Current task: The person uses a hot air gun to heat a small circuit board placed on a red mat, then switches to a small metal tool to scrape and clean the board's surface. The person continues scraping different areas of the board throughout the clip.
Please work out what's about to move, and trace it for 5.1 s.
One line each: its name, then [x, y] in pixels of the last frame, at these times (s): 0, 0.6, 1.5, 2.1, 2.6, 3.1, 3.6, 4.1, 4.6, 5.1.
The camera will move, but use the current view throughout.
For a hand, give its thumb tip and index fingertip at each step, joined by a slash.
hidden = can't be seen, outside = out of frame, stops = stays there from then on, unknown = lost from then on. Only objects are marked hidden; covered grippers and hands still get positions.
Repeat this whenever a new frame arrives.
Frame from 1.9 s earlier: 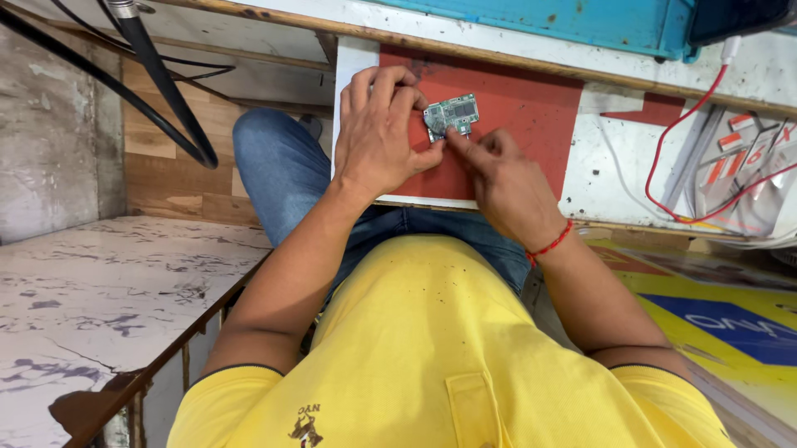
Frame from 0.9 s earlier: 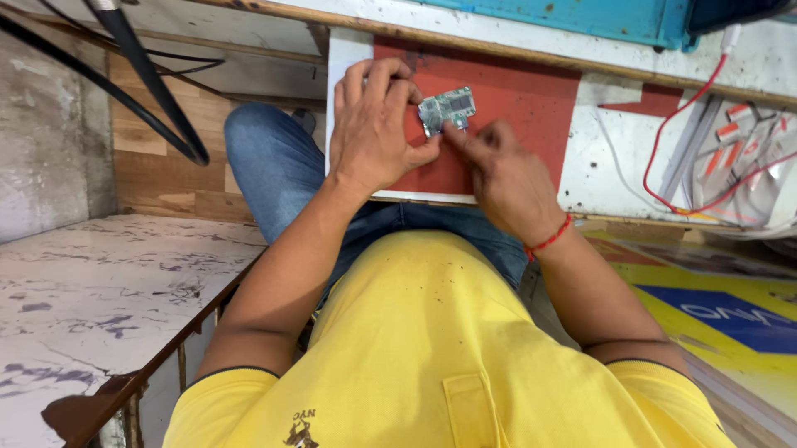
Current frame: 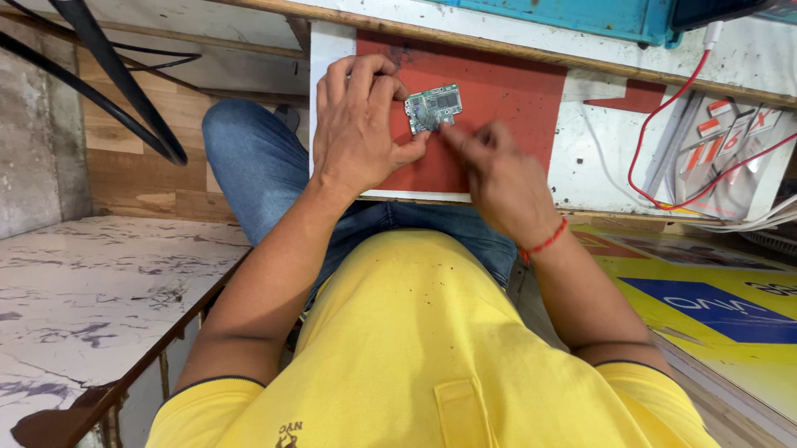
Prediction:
purple toothbrush: [437, 121] [439, 124] [435, 111] [451, 90] [446, 117] [447, 74] [446, 88] [444, 82] [505, 97] [460, 87]
left hand: [421, 140]/[397, 101] [419, 143]/[399, 108] [419, 142]/[399, 107] [421, 137]/[402, 100] [423, 140]/[410, 99] [419, 140]/[410, 102] [418, 136]/[410, 96] [414, 138]/[410, 80] [413, 134]/[407, 86] [418, 140]/[402, 102]
right hand: [470, 158]/[443, 124] [477, 160]/[446, 128] [476, 150]/[443, 111] [488, 141]/[461, 101] [474, 160]/[454, 120] [476, 130]/[457, 93] [478, 136]/[456, 98] [477, 134]/[454, 96] [522, 127]/[517, 101] [481, 123]/[469, 95]

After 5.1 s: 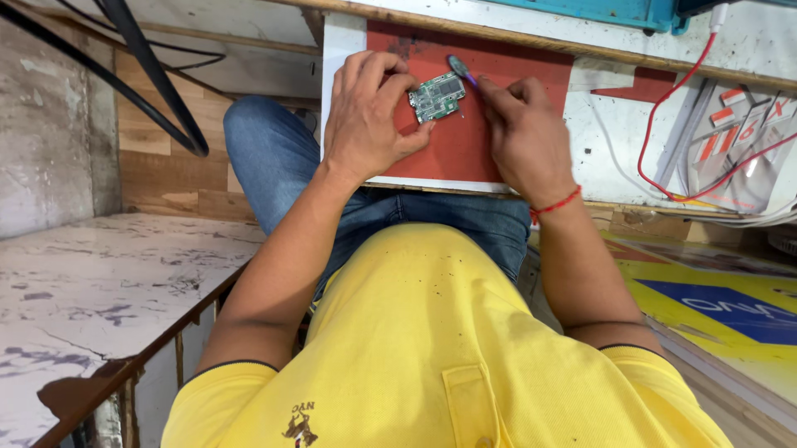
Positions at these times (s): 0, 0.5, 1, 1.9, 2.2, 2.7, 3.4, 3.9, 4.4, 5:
small green circuit board: [437, 97] [437, 79] [437, 79] [437, 79] [437, 79] [440, 110] [438, 109] [435, 111] [439, 106] [444, 97]
purple toothbrush: [468, 77] [533, 93] [533, 93] [533, 93] [527, 83] [457, 114] [463, 96] [458, 95] [457, 93] [452, 99]
left hand: [427, 129]/[411, 90] [548, 275]/[561, 211] [618, 294]/[643, 230] [608, 254]/[613, 198] [517, 181]/[509, 142] [435, 140]/[416, 91] [436, 139]/[413, 98] [433, 138]/[412, 96] [437, 137]/[414, 94] [434, 134]/[408, 103]
right hand: [489, 112]/[477, 84] [518, 155]/[526, 127] [510, 129]/[524, 103] [553, 115]/[582, 79] [516, 154]/[534, 123] [494, 151]/[477, 119] [484, 145]/[471, 105] [481, 147]/[461, 109] [489, 147]/[464, 110] [490, 139]/[466, 106]

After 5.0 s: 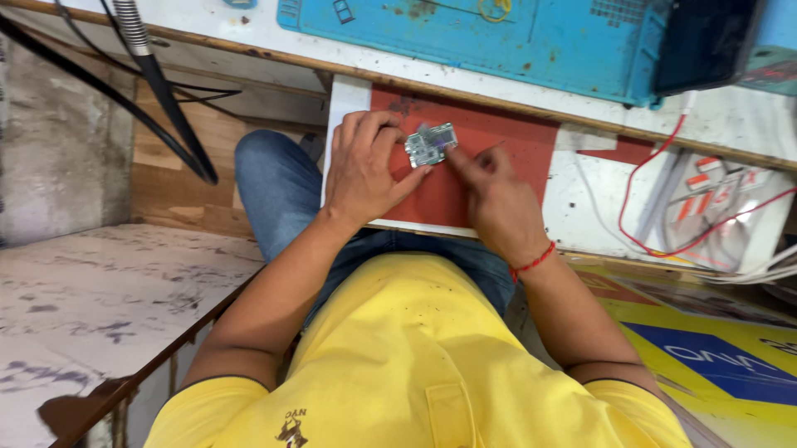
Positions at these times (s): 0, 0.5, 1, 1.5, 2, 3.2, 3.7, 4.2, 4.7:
purple toothbrush: [440, 144] [459, 138] [460, 135] [461, 137] [456, 139] [445, 167] [448, 166] [442, 162] [449, 143]
right hand: [474, 182]/[452, 151] [481, 182]/[459, 150] [481, 183]/[460, 152] [484, 193]/[460, 158] [487, 193]/[460, 162] [479, 197]/[454, 161] [476, 200]/[458, 165] [482, 191]/[458, 158] [475, 184]/[455, 152]

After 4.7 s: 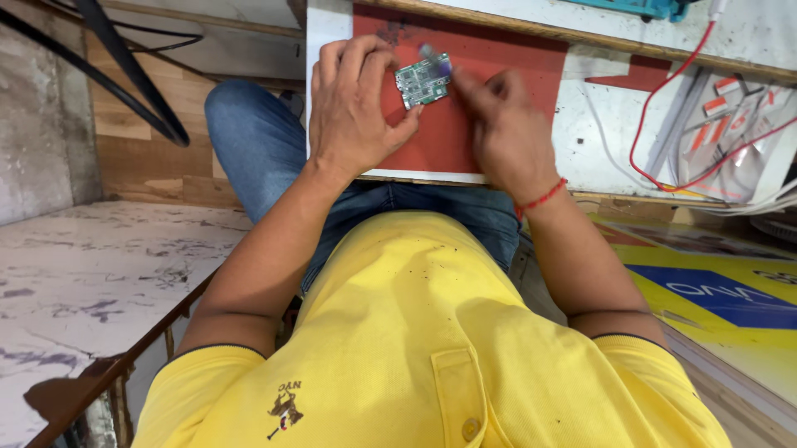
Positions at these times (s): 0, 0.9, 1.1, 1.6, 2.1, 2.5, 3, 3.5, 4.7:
small green circuit board: [423, 80] [425, 83] [425, 82] [425, 78] [425, 77] [420, 83] [418, 95] [426, 79] [425, 89]
purple toothbrush: [443, 68] [439, 91] [440, 94] [437, 91] [435, 87] [417, 104] [421, 106] [416, 101] [423, 105]
right hand: [475, 115]/[450, 78] [475, 123]/[452, 83] [485, 126]/[454, 86] [474, 123]/[449, 88] [472, 120]/[448, 85] [462, 130]/[428, 88] [465, 126]/[432, 89] [470, 133]/[438, 98] [460, 133]/[439, 98]

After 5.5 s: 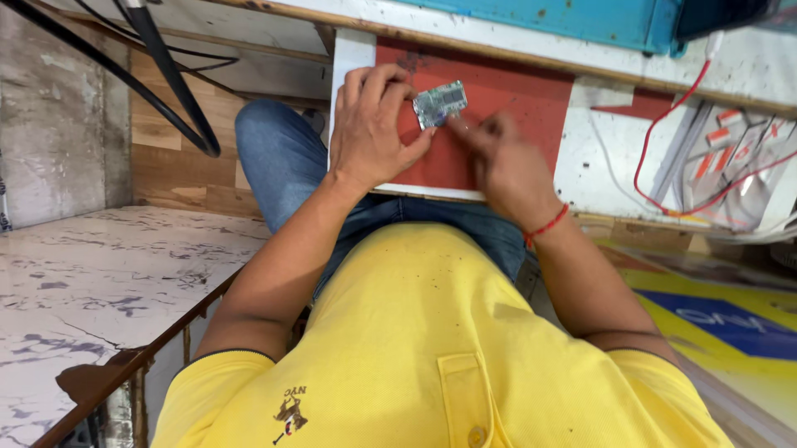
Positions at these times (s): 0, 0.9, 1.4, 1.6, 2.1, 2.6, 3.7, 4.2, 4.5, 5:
purple toothbrush: [442, 117] [435, 125] [436, 127] [443, 122] [436, 125] [445, 123] [463, 93] [447, 103] [432, 122] [431, 121]

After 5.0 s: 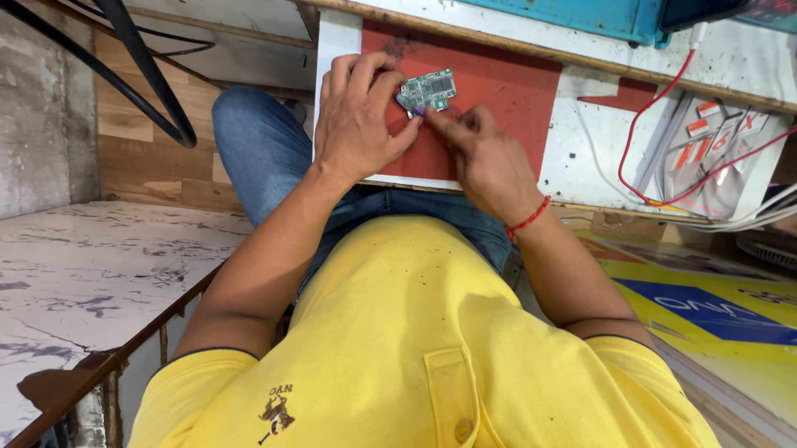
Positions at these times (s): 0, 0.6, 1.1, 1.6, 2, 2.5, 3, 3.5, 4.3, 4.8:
purple toothbrush: [420, 109] [452, 80] [455, 82] [449, 85] [430, 104] [437, 93] [432, 115] [429, 116] [434, 102] [430, 105]
right hand: [469, 141]/[439, 102] [477, 140]/[452, 98] [479, 137]/[456, 99] [474, 137]/[450, 101] [467, 137]/[442, 101] [470, 130]/[444, 96] [470, 145]/[450, 111] [472, 149]/[448, 110] [468, 137]/[443, 101] [468, 139]/[445, 100]

